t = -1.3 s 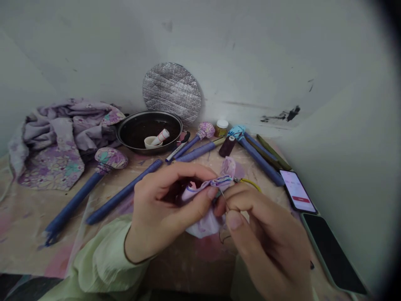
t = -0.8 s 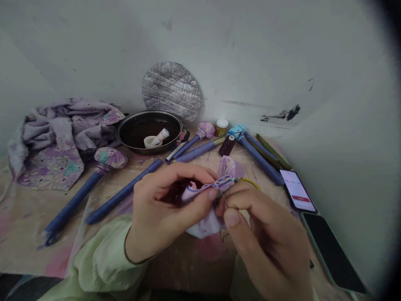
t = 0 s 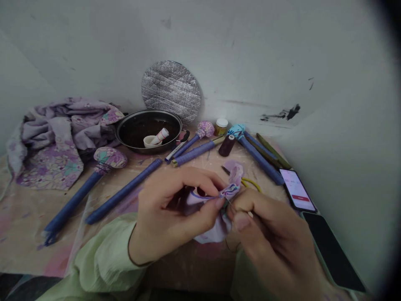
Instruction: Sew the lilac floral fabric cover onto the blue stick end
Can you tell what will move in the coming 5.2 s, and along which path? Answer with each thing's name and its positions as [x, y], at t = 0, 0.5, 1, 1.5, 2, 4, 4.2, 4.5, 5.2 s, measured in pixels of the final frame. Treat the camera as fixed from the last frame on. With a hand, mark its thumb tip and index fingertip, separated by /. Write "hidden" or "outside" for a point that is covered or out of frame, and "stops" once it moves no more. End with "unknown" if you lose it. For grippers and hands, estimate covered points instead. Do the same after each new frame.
small lilac floral fabric cover: [215, 203] [215, 202] [218, 203] [222, 206] [218, 214] [232, 205] [233, 205] [233, 201] [214, 202]
sewing needle with dark thread: [230, 205] [230, 206] [233, 208] [233, 212] [233, 212] [233, 241] [234, 240] [237, 239] [219, 218]
left hand: [227, 200]/[225, 203] [222, 198]/[223, 198] [229, 206]/[228, 205] [224, 205]/[230, 216] [226, 205]/[226, 207] [255, 235]/[227, 241] [244, 234]/[226, 244] [223, 266]/[230, 250] [212, 205]/[213, 208]
right hand: [235, 213]/[239, 236] [236, 217]/[241, 240] [239, 221]/[241, 241] [236, 216]/[240, 242] [236, 218]/[237, 243] [240, 231]/[228, 254] unknown

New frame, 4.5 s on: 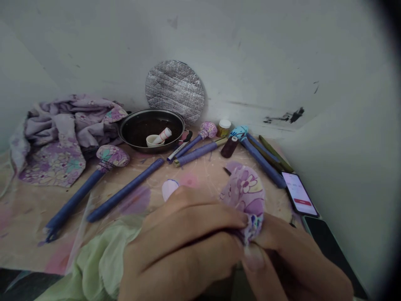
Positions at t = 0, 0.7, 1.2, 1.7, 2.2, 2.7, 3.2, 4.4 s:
small lilac floral fabric cover: [241, 205] [224, 206] [224, 215] [223, 237] [221, 235] [212, 230] [208, 226] [210, 230]
sewing needle with dark thread: [246, 244] [226, 221] [235, 213] [237, 207] [239, 202] [235, 194] [228, 176] [228, 182]
left hand: [231, 271]/[240, 256] [221, 208]/[224, 211] [236, 211]/[239, 213] [249, 229]/[247, 228] [234, 212]/[242, 220] [228, 206]/[234, 213] [223, 192]/[227, 195] [226, 196]/[227, 199]
right hand: [237, 237]/[243, 268] [230, 223]/[231, 239] [239, 223]/[232, 225] [263, 197]/[258, 202] [235, 201]/[240, 213] [231, 187]/[233, 198] [225, 168]/[230, 183] [224, 180]/[226, 189]

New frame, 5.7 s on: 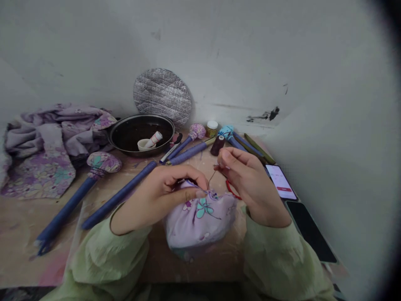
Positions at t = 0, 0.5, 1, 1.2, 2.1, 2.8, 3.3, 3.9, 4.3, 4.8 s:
small lilac floral fabric cover: [200, 218] [201, 222] [201, 222] [201, 222] [196, 208] [195, 208] [217, 208] [210, 187] [213, 201] [219, 200]
sewing needle with dark thread: [218, 161] [231, 138] [229, 138] [230, 138] [229, 184] [218, 184] [234, 185] [239, 220] [264, 208] [271, 201]
left hand: [206, 192]/[207, 196] [211, 200]/[211, 203] [213, 201]/[211, 205] [213, 201]/[211, 203] [210, 177]/[208, 171] [207, 178]/[206, 167] [213, 194]/[220, 178] [217, 194]/[215, 162] [217, 182]/[224, 177] [225, 187]/[223, 179]
right hand: [221, 149]/[223, 163] [229, 131]/[235, 143] [227, 132]/[233, 141] [228, 132]/[234, 142] [228, 179]/[221, 186] [216, 188]/[213, 192] [231, 191]/[227, 194] [239, 228]/[232, 240] [253, 211]/[256, 232] [264, 202]/[258, 220]

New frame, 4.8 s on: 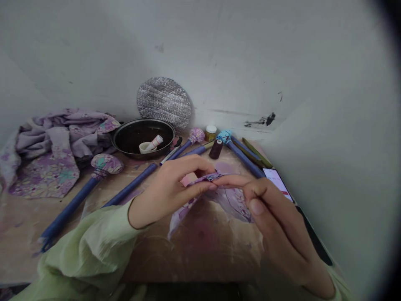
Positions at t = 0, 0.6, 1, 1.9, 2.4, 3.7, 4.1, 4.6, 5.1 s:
small lilac floral fabric cover: [210, 196] [214, 200] [210, 194] [211, 195] [211, 193] [224, 197] [227, 200] [229, 201] [233, 203]
sewing needle with dark thread: [254, 196] [279, 194] [336, 239] [227, 195] [226, 194] [228, 205] [229, 207] [231, 211] [232, 215]
left hand: [216, 186]/[214, 178] [219, 181]/[219, 181] [213, 168]/[212, 171] [223, 190]/[227, 191] [224, 190]/[226, 189] [222, 201]/[224, 203] [220, 201]/[226, 202] [217, 214]/[227, 208] [224, 221]/[232, 219]
right hand: [248, 198]/[242, 213] [273, 192]/[260, 198] [327, 247]/[318, 271] [228, 199]/[225, 204] [227, 197]/[224, 204] [229, 206]/[227, 215] [232, 210]/[231, 222] [231, 215]/[229, 224] [230, 215]/[229, 223]

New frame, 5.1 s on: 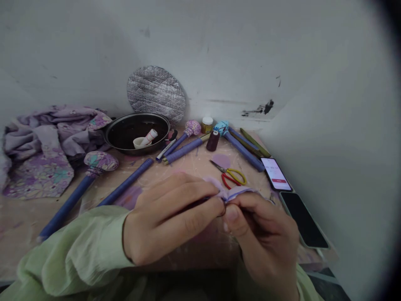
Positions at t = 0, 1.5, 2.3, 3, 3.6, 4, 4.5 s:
small lilac floral fabric cover: [224, 194] [224, 198] [221, 196] [219, 210] [219, 209] [216, 203] [204, 202]
sewing needle with dark thread: [224, 207] [220, 172] [226, 152] [241, 131] [242, 131] [242, 134] [249, 187]
left hand: [213, 214]/[223, 211] [214, 181]/[219, 183] [212, 180]/[214, 184] [216, 202]/[216, 205] [213, 205]/[214, 210] [214, 201]/[219, 197] [208, 187]/[212, 191]
right hand: [222, 207]/[220, 215] [219, 169]/[219, 181] [225, 146]/[228, 159] [242, 128]/[248, 131] [241, 128]/[248, 132] [245, 129]/[246, 141] [256, 172]/[248, 182]

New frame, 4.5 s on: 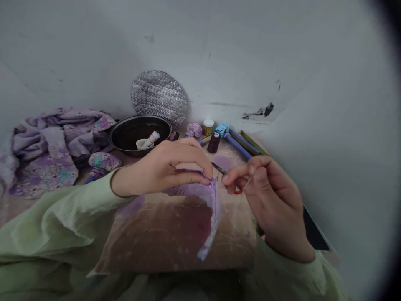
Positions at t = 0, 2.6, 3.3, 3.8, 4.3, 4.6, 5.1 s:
small lilac floral fabric cover: [206, 196] [193, 168] [189, 145] [191, 147] [193, 147] [198, 148] [202, 150]
sewing needle with dark thread: [248, 181] hidden [197, 161] [200, 161] [201, 164] [206, 167] [207, 166]
left hand: [209, 182]/[213, 185] [196, 154]/[199, 148] [193, 159]/[195, 151] [196, 159]/[199, 154] [196, 159]/[199, 159] [201, 160]/[203, 164] [202, 164]/[207, 170]

